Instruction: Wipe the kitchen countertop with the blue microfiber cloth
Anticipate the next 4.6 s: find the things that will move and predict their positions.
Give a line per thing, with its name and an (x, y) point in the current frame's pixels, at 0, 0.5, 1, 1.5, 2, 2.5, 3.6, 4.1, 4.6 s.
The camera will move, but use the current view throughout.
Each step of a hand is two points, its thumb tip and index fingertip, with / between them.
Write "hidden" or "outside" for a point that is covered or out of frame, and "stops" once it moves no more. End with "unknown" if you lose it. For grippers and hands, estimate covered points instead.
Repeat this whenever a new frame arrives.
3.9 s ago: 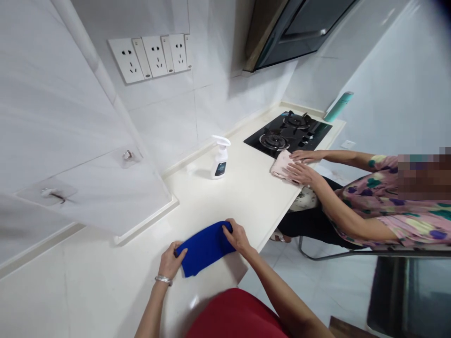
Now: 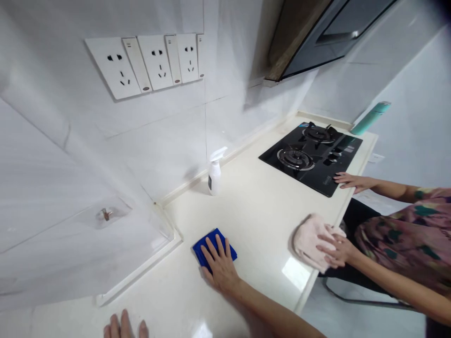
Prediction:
blue microfiber cloth: (214, 251) (197, 202) (185, 210) (223, 323) (241, 303) (246, 297) outside (280, 309) (229, 275)
right hand: (205, 264)/(202, 244) (186, 208)/(190, 196) (178, 226)/(171, 216) outside/(206, 322) (249, 318)/(240, 296) (255, 290)/(250, 265) outside (280, 319)/(273, 292) (218, 278)/(224, 257)

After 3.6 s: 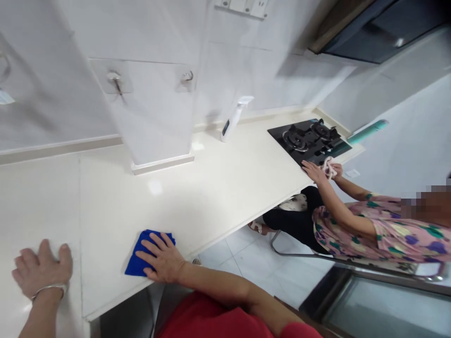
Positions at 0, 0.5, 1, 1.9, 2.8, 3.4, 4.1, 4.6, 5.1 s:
blue microfiber cloth: (149, 253) (245, 208) (219, 184) (110, 230) (103, 184) (111, 158) (113, 180) (115, 245) (52, 199)
right hand: (143, 274)/(137, 254) (244, 212)/(244, 201) (211, 183)/(218, 174) (183, 219)/(176, 211) (225, 214)/(226, 204) stops

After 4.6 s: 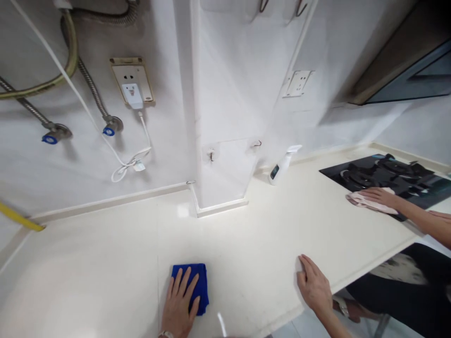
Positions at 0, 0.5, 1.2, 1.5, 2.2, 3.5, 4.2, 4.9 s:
blue microfiber cloth: (190, 287) (145, 233) (150, 205) (179, 208) (182, 284) (177, 203) (182, 224) (236, 275)
left hand: (193, 295)/(197, 275) (152, 234)/(147, 226) (159, 204)/(152, 199) (185, 210)/(182, 201) (186, 291)/(189, 270) (188, 200)/(184, 194) (195, 223)/(192, 211) (246, 295)/(258, 275)

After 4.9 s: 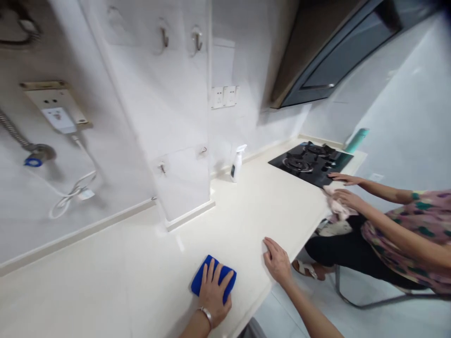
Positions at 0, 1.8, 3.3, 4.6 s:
blue microfiber cloth: (214, 280) (106, 240) (108, 305) (221, 182)
left hand: (225, 296)/(232, 272) (124, 226)/(108, 229) (130, 304)/(117, 290) (231, 183)/(227, 177)

